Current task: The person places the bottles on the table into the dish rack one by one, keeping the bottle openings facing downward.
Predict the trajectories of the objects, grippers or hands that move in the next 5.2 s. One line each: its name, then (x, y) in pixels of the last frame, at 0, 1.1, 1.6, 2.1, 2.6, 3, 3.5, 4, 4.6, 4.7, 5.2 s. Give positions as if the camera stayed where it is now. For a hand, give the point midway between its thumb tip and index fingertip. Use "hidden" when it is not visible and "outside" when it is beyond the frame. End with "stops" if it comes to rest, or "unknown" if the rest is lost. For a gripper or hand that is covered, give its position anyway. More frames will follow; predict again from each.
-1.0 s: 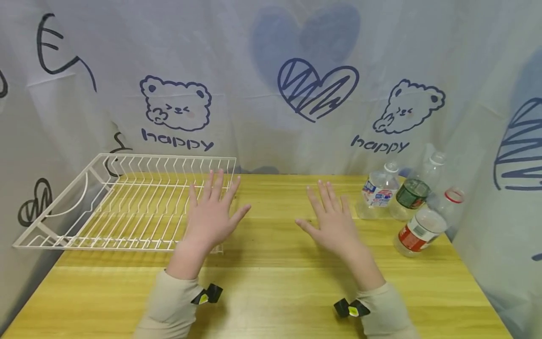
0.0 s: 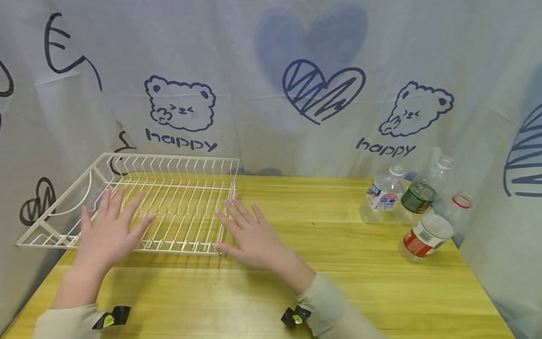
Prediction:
white wire dish rack: (153, 205) (166, 207) (185, 206) (206, 207) (222, 206) (239, 206) (258, 205) (268, 205) stops
left hand: (151, 201) (100, 209) (114, 211) (140, 213) (158, 214) (173, 215) (193, 215) unknown
right hand: (217, 223) (227, 226) (247, 227) (272, 226) (292, 222) (311, 220) (332, 219) (342, 220) (370, 221) (379, 225) (429, 244)

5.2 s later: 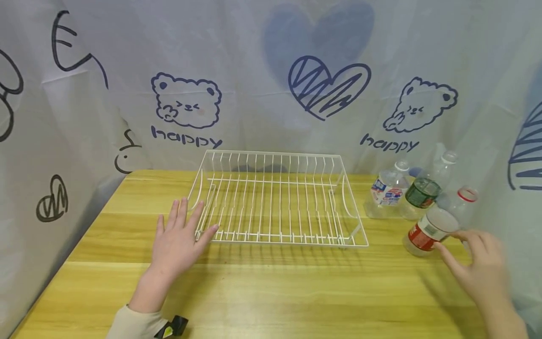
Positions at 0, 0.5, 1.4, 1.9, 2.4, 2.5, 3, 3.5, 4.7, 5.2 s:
clear bottle with red label: (438, 223) (438, 223) (434, 221) (429, 219) (424, 210) (422, 208) (409, 199) (385, 193) (314, 185) (303, 190)
right hand: (435, 238) (430, 243) (411, 230) (410, 230) (410, 227) (410, 225) (405, 215) (389, 201) (340, 190) (330, 192)

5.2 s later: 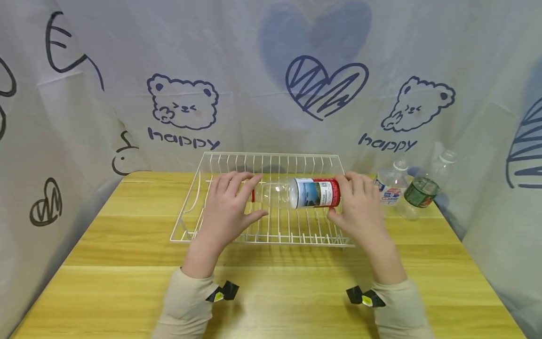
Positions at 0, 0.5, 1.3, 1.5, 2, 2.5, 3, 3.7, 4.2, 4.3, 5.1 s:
clear bottle with red label: (303, 193) (299, 197) (292, 186) (287, 179) (294, 179) (304, 184) (317, 189) (326, 189) (330, 187) stops
left hand: (263, 193) (270, 198) (262, 193) (259, 190) (266, 193) (277, 199) (289, 206) (293, 207) (267, 213) (258, 213) (210, 209)
right hand: (329, 193) (326, 195) (329, 185) (333, 183) (323, 186) (326, 184) (330, 183) (338, 180) (344, 178) (345, 178) (345, 174)

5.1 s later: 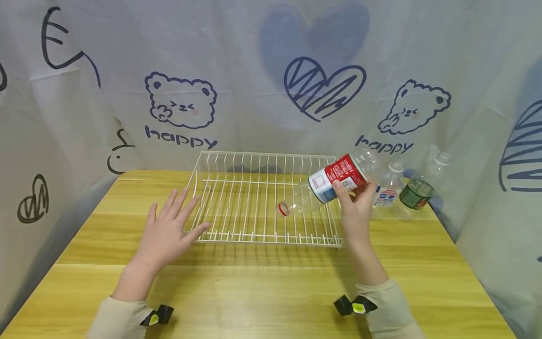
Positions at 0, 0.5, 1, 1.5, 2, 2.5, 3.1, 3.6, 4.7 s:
clear bottle with red label: (326, 184) (303, 160) (263, 144) (237, 147) (228, 157) (228, 163) stops
right hand: (341, 174) (314, 151) (270, 133) (242, 131) (233, 141) (234, 147) (231, 149) (233, 150) (230, 146)

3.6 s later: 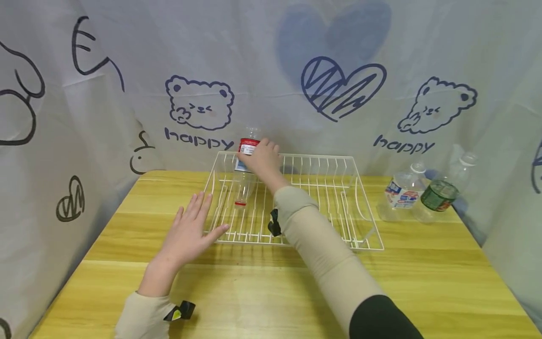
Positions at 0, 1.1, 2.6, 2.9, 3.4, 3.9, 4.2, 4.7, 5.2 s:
right hand: (249, 151) (246, 147) (327, 148) (365, 152) (411, 178) (403, 197) (399, 200) (393, 201) (393, 201)

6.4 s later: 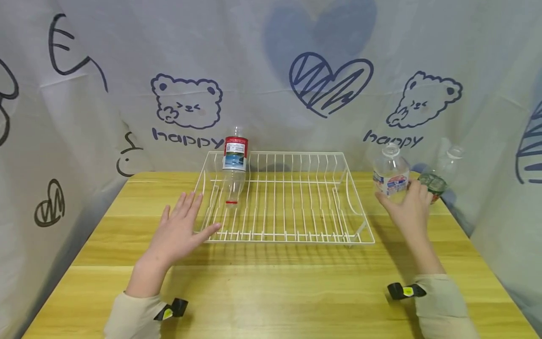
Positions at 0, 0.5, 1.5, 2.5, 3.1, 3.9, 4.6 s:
clear bottle with blue and white label: (391, 177) (384, 171) (331, 176) (295, 187) (287, 174) (289, 171) (285, 166)
right hand: (384, 186) (381, 178) (351, 179) (317, 185) (324, 176) (323, 152) (304, 139)

